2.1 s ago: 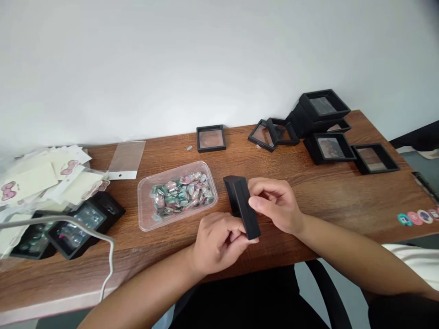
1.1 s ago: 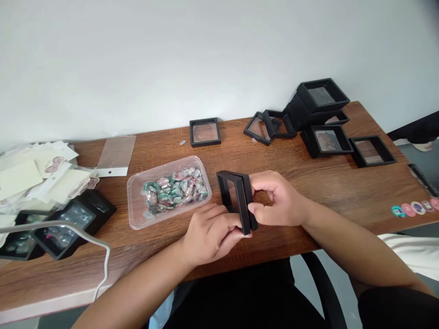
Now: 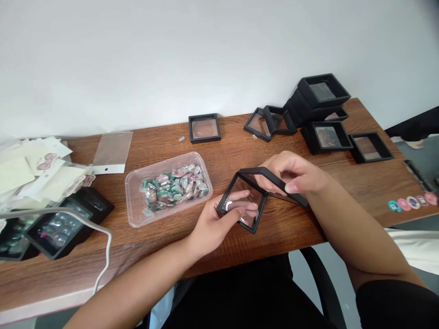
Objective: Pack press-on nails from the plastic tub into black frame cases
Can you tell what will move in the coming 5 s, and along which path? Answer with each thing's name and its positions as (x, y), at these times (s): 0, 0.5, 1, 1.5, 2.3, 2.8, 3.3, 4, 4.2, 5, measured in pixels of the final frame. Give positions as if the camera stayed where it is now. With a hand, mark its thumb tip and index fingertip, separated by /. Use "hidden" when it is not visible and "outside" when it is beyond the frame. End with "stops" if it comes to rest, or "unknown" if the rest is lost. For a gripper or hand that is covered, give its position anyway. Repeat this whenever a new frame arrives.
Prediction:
black hinged frame case: (250, 192) (243, 185) (242, 179) (237, 179) (236, 176) (230, 173) stops
dark green press-on nail: hidden hidden hidden hidden hidden hidden hidden hidden (146, 190) (249, 186)
left hand: (247, 209)/(249, 194) (240, 197)/(242, 185) (244, 199)/(251, 196) (263, 247)/(251, 241) (257, 235)/(255, 198) (258, 233)/(254, 199) (257, 236)/(254, 204) (257, 236)/(252, 207) (257, 236)/(254, 203) (257, 233)/(256, 207)
right hand: (285, 196)/(290, 196) (265, 168)/(274, 174) (253, 157)/(256, 163) (250, 164)/(242, 161) (246, 142)/(239, 149) (175, 173)/(171, 175) (155, 183)/(165, 187) (146, 186)/(159, 187) (140, 192)/(152, 192) (250, 190)/(252, 193)

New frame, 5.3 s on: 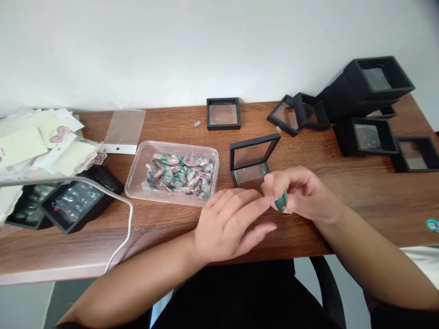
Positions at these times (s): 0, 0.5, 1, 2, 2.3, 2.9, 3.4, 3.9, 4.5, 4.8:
black hinged frame case: (252, 164) (252, 164) (252, 164) (252, 164) (252, 167) (274, 190) stops
dark green press-on nail: (281, 202) (264, 218) (268, 217) (262, 229) (273, 247) (266, 214) (258, 194) (255, 195) stops
small pink and green press-on nail: hidden hidden hidden (278, 198) (249, 188) hidden hidden (275, 198) (277, 195) (271, 200)
left hand: (274, 229)/(268, 203) (276, 233)/(268, 209) (264, 225)/(270, 214) (271, 238)/(260, 238) (274, 252)/(267, 255) (263, 219)/(262, 219) (252, 199)/(248, 193) (266, 225)/(262, 220) (266, 225)/(258, 222) (266, 228)/(259, 225)
right hand: (286, 207)/(282, 208) (266, 227)/(271, 223) (263, 224)/(266, 214) (278, 207)/(283, 204) (255, 190)/(253, 191) (286, 228)/(286, 232) (283, 226)/(282, 230) (282, 198)/(279, 206) (281, 198)/(281, 199) (280, 197)/(279, 203)

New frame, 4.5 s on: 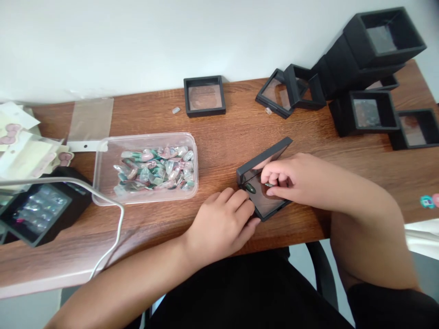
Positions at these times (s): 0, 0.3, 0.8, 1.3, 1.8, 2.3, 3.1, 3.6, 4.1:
black hinged frame case: (264, 180) (263, 179) (257, 180) (256, 180) (254, 178) (252, 178) (254, 178) (247, 179) (247, 179)
clear plastic tub of press-on nails: (146, 168) (146, 168) (146, 168) (146, 168) (146, 168) (146, 168) (146, 168) (146, 168) (160, 168)
small pink and green press-on nail: (268, 185) (261, 191) (262, 187) (262, 183) (251, 176) (244, 179) (249, 182) stops
left hand: (256, 218)/(248, 215) (257, 221)/(249, 218) (256, 219)/(259, 206) (254, 221)/(252, 211) (254, 219)/(251, 209) (253, 217)/(247, 212) (256, 220)/(250, 211) (161, 167)/(153, 172) (154, 167)/(151, 151)
right hand: (272, 189)/(271, 190) (270, 187)/(269, 194) (268, 180)/(266, 191) (268, 183)/(265, 184) (259, 179)/(254, 186) (254, 179)/(250, 183) (262, 181)/(255, 182) (255, 182)/(258, 179) (254, 185)/(259, 181)

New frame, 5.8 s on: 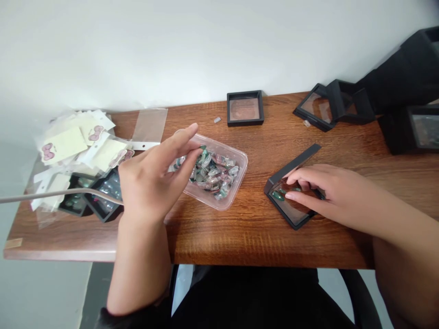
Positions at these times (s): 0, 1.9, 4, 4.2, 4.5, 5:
green glitter press-on nail: (202, 149) (284, 243) hidden (300, 239) (308, 218) (300, 187)
right hand: (291, 195)/(290, 188) (289, 259)/(282, 242) (302, 247)/(291, 236) (301, 243)/(291, 231) (318, 226)/(303, 217) (307, 193)/(294, 182)

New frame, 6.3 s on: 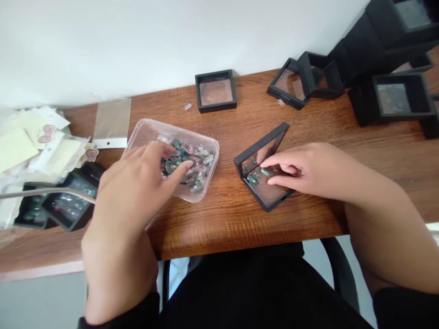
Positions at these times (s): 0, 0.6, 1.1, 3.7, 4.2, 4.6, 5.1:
green glitter press-on nail: hidden hidden hidden hidden hidden (252, 205) (304, 177)
left hand: (185, 162)/(169, 151) (176, 170)/(176, 143) (165, 164)/(177, 140) unknown
right hand: (272, 180)/(264, 170) (275, 179)/(266, 172) (274, 179)/(267, 172) (193, 170)/(195, 180) (187, 173)/(191, 185) (254, 218)/(254, 206) (305, 180)/(309, 181)

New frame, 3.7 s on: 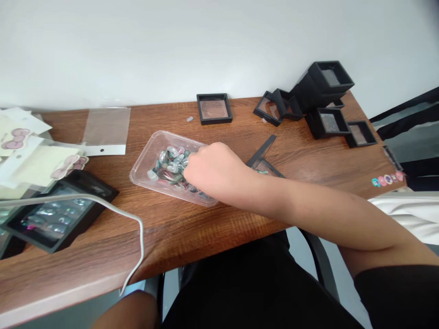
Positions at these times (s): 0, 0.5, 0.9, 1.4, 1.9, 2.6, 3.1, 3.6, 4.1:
green glitter press-on nail: hidden hidden (277, 175) (295, 167) (269, 168) (266, 167) (264, 166) (261, 171) (260, 172)
right hand: (204, 171)/(204, 181) (205, 171)/(208, 182) (281, 182)/(278, 177) (296, 168)/(298, 170) (273, 168)/(277, 170) (270, 168)/(272, 170) (269, 167)/(271, 167) (266, 172)/(270, 174) (267, 172)/(270, 173)

